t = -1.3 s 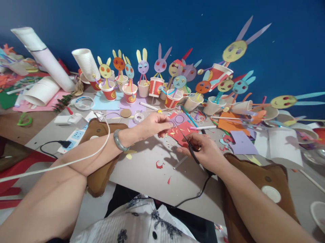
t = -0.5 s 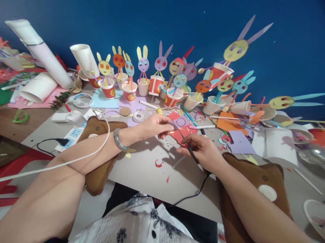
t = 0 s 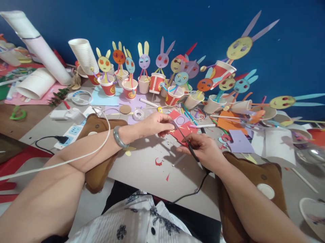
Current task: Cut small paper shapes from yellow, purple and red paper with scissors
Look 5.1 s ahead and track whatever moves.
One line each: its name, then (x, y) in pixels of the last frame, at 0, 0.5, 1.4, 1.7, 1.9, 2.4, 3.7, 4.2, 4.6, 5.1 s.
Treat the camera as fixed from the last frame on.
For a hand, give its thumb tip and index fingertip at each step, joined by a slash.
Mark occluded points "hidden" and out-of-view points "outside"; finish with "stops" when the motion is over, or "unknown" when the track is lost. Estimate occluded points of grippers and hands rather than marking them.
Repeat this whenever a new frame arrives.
black-handled scissors: (189, 144) (190, 144) (186, 146) (182, 148) (188, 145) (187, 143) (198, 140) (204, 132) (202, 133) (199, 133)
small purple paper circle piece: (180, 121) (182, 120) (178, 123) (161, 121) (154, 141) (146, 155) (176, 144) (182, 135) stops
purple paper piece with drawn circle: (173, 122) (174, 120) (172, 127) (158, 126) (150, 145) (140, 155) (144, 162) stops
left hand: (174, 128)/(169, 132) (174, 127)/(178, 112) (168, 133)/(177, 127) (153, 126)/(165, 125) (146, 143)/(156, 149) (138, 151)/(152, 162) (175, 143)/(182, 136) (168, 128)/(172, 126) (163, 125)/(168, 125) (165, 127)/(163, 130)
right hand: (175, 148)/(186, 147) (176, 147)/(185, 145) (175, 151)/(185, 149) (173, 156)/(179, 150) (175, 148)/(180, 144) (175, 146)/(181, 143) (176, 147)/(185, 135) (183, 135)/(191, 129) stops

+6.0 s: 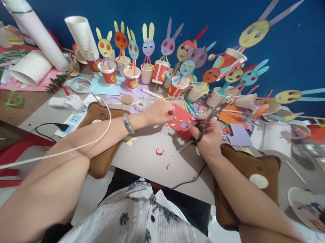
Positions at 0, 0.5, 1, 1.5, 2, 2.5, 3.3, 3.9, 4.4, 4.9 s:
black-handled scissors: (205, 124) (203, 123) (203, 123) (205, 123) (203, 124) (201, 125) (204, 124) (209, 127) (188, 132) (189, 133)
small purple paper circle piece: (184, 125) (184, 124) (184, 125) (185, 125) (184, 126) (182, 126) (183, 126) (185, 126) (187, 114) (187, 116)
left hand: (171, 117)/(170, 119) (156, 148)/(156, 152) (157, 152)/(162, 153) (162, 121)/(162, 123) (160, 111)/(159, 115) (158, 106)/(164, 105) (172, 142)/(167, 137) (187, 128)/(181, 129) (194, 113)/(184, 117) (193, 115)/(184, 118)
right hand: (186, 124)/(194, 119) (186, 123)/(194, 119) (184, 125)/(194, 119) (185, 125)/(195, 119) (183, 126)/(194, 120) (182, 127)/(192, 120) (182, 127)/(192, 121) (189, 127)/(196, 122) (177, 141)/(177, 133) (180, 141)/(178, 134)

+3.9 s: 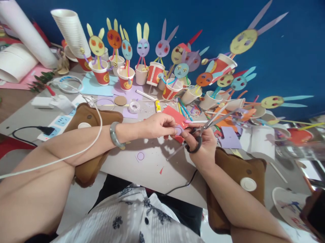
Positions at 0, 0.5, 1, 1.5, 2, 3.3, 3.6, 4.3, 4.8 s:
black-handled scissors: (201, 132) (181, 136) stops
small purple paper circle piece: (178, 130) (181, 119) stops
left hand: (180, 132)/(174, 134) (187, 118)/(177, 121) (186, 120)/(177, 123) (185, 120)/(176, 123) (186, 120)/(177, 123) (182, 121)/(176, 122) (180, 121)/(174, 121) (181, 119)/(173, 119) (181, 118)/(173, 119)
right hand: (182, 132)/(189, 126) (170, 145)/(171, 136) (173, 146)/(171, 138) (173, 146)/(174, 141) (173, 146)/(176, 143) (173, 148)/(174, 142) stops

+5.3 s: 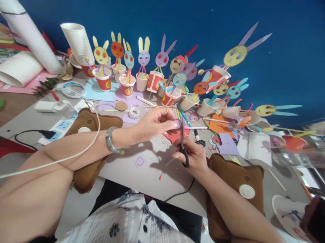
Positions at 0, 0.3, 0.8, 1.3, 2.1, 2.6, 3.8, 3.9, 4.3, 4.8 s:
left hand: (179, 124)/(171, 125) (179, 124)/(172, 124) (179, 123)/(172, 123) (181, 122)/(174, 124) (181, 130)/(177, 130) stops

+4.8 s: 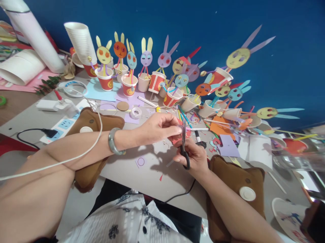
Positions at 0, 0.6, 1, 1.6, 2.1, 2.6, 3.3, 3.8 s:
black-handled scissors: (184, 145) (183, 145) (183, 145) (184, 145) (184, 146) (184, 145) (199, 144) (197, 141)
small purple paper circle piece: (181, 128) (181, 127) (181, 127) (181, 126) (181, 125) (180, 126) (178, 138) (175, 145)
left hand: (181, 130)/(178, 132) (181, 129)/(176, 131) (181, 128)/(175, 130) (181, 127)/(174, 128) (182, 126)/(175, 127) (181, 126)/(175, 127) (178, 141)/(175, 142) (174, 143)/(172, 143)
right hand: (172, 158)/(175, 149) (171, 157)/(175, 150) (171, 157)/(174, 150) (171, 157)/(175, 150) (172, 157)/(175, 150) (172, 156)/(175, 149) (179, 144)/(187, 136) (175, 145)/(184, 137)

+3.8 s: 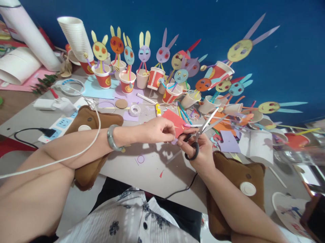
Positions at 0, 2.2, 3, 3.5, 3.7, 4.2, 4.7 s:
black-handled scissors: (197, 137) (197, 167) (191, 147) (192, 146) (193, 143) (195, 140) (203, 142)
small purple paper circle piece: (175, 141) (140, 144) (133, 146) stops
purple paper piece with drawn circle: (141, 159) (141, 159) (141, 159) (140, 158) (154, 158) (173, 142) (180, 139)
left hand: (174, 139)/(172, 139) (138, 144)/(143, 139) (149, 145)/(155, 145) (141, 154)/(141, 156) (151, 154)/(152, 154) (175, 145)/(172, 138) (182, 142)/(174, 142)
right hand: (174, 141)/(184, 133) (186, 189)/(182, 177) (175, 149)/(176, 146) (177, 147)/(178, 144) (176, 144)/(179, 141) (172, 144)/(182, 136) (183, 139)/(189, 132)

